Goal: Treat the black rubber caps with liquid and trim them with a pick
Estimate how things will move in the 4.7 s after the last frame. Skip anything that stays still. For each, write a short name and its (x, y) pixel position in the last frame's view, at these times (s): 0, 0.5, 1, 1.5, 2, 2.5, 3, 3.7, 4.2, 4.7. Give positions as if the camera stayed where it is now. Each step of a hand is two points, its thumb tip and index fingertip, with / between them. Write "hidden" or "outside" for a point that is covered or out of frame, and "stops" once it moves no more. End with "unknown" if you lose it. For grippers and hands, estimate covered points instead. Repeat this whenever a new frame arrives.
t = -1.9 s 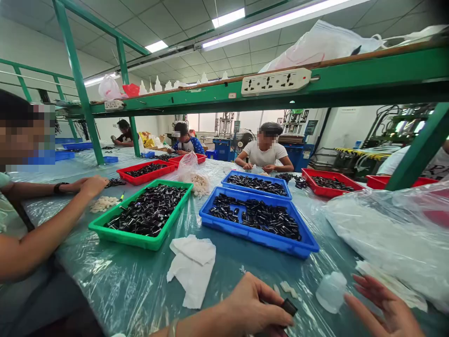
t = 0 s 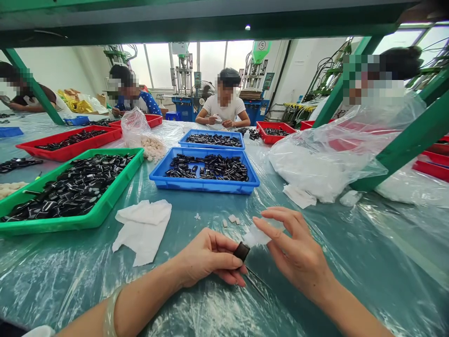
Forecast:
black rubber cap: (242, 252) (242, 254) (242, 254) (242, 256) (243, 260) (244, 262) (244, 264) stops
translucent plastic squeeze bottle: (261, 234) (261, 236) (261, 236) (263, 239) (265, 241) stops
left hand: (247, 262)/(248, 262) (247, 265)/(249, 270) (247, 266)/(249, 271) (247, 268)/(249, 273) (247, 273)/(249, 278) (246, 275)/(249, 281) (247, 276)/(249, 280) (250, 280)/(250, 285) stops
right hand: (277, 231)/(254, 223) (277, 232)/(254, 225) (279, 232)/(254, 226) (280, 231)/(255, 228) (282, 233)/(257, 231) (279, 236)/(258, 236) (281, 240)/(259, 237) (275, 239)/(257, 235) (281, 234)/(256, 233) (280, 235)/(257, 235)

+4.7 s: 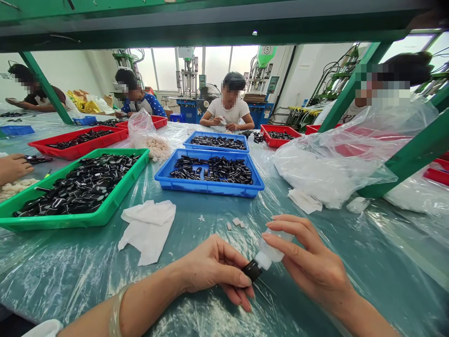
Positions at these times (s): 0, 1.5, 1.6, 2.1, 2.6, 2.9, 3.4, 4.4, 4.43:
black rubber cap: (253, 271) (253, 271) (252, 271) (252, 271) (251, 267) (247, 258) (231, 228) (217, 217) (218, 218)
translucent plastic squeeze bottle: (272, 249) (272, 249) (272, 248) (272, 249) (272, 242) (276, 224) stops
small grey-white insert piece: (251, 233) (251, 233) (251, 233) (251, 233) (251, 233) (251, 233) (253, 235) (258, 240) (252, 239)
left hand: (254, 284)/(256, 289) (255, 284)/(257, 291) (255, 284)/(257, 291) (253, 283)/(256, 290) (254, 283)/(258, 283) (254, 273)/(257, 269) (241, 238)/(240, 237) (215, 205)/(225, 219) (215, 204)/(226, 220)
right hand: (287, 240)/(264, 240) (289, 241)/(264, 239) (289, 241)/(265, 240) (290, 243)/(266, 241) (281, 238)/(266, 227) (268, 226)/(272, 219) (266, 225)/(272, 219) (263, 240)/(256, 231) (257, 243)/(249, 235)

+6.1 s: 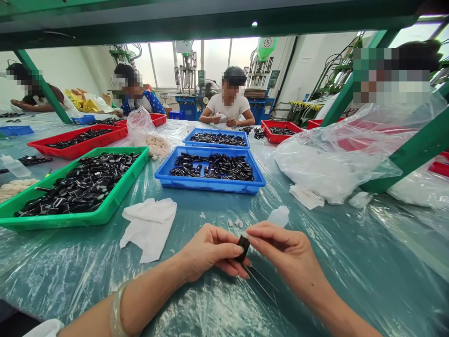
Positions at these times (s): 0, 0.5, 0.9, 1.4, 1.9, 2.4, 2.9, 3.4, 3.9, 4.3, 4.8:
black rubber cap: (242, 248) (240, 247) (239, 247) (238, 247) (238, 246) (238, 248) (237, 249) (237, 251) (232, 235) (201, 197) (198, 199)
small grey-white insert piece: (246, 235) (244, 234) (243, 234) (242, 233) (241, 233) (240, 234) (240, 235) (237, 229) (234, 223) (198, 187) hidden
left hand: (247, 250)/(251, 253) (242, 234)/(248, 255) (240, 234)/(247, 255) (239, 236)/(247, 254) (239, 237)/(245, 256) (243, 240)/(246, 255) (245, 242)/(243, 258) (246, 245)/(243, 260) (236, 227)/(237, 237) (205, 194)/(208, 199) (200, 187)/(207, 199)
right hand: (249, 237)/(246, 238) (248, 242)/(243, 233) (248, 244)/(242, 234) (246, 245)/(241, 234) (245, 246)/(240, 233) (245, 242)/(238, 236) (244, 246)/(238, 239) (242, 246)/(235, 244) (245, 242)/(238, 224) (235, 247)/(225, 237) (205, 217)/(198, 217)

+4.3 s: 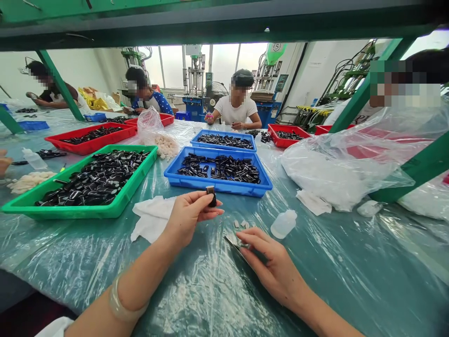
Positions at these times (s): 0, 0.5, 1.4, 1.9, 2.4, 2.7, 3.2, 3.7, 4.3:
black rubber cap: (211, 197) (209, 198) (246, 242) (246, 245) (245, 245) (244, 245) (242, 244) (245, 247) (244, 254)
left hand: (216, 194)/(218, 199) (212, 187)/(218, 199) (255, 250)/(258, 250) (255, 255)/(258, 256) (251, 254)/(255, 259) (248, 252)/(253, 258) (244, 251)/(250, 258) (249, 258)/(256, 259) (248, 264)/(248, 268)
right hand: (244, 247)/(233, 237) (213, 217)/(205, 216) (252, 232)/(254, 241) (252, 240)/(255, 245) (250, 240)/(247, 238) (249, 240)/(245, 236) (248, 240)/(244, 233) (251, 241)/(246, 238) (250, 250)/(246, 243)

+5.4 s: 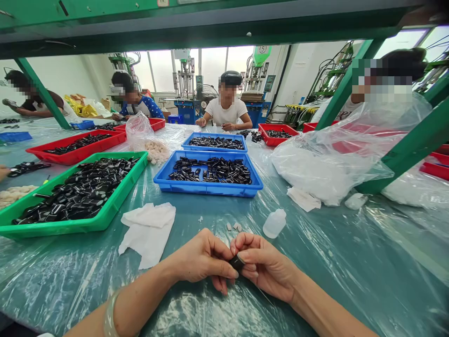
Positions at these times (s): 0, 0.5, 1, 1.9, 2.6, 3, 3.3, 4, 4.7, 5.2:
black rubber cap: (237, 264) (231, 238) (230, 235) (230, 234) (229, 235) (229, 235) (230, 234) (231, 238) stops
left hand: (240, 274)/(239, 280) (231, 225)/(241, 243) (220, 212)/(242, 235) (220, 212)/(241, 234) (219, 212)/(242, 236) (220, 212)/(242, 235) (220, 213)/(241, 234) (222, 214)/(240, 239) (225, 216)/(244, 242) (235, 243)/(243, 243)
right hand: (239, 257)/(239, 249) (245, 227)/(234, 222) (243, 228)/(232, 222) (244, 228)/(232, 223) (244, 228)/(231, 223) (243, 229)/(231, 223) (243, 227)/(232, 220) (232, 251)/(231, 219) (234, 252)/(230, 228) (234, 250)/(230, 224)

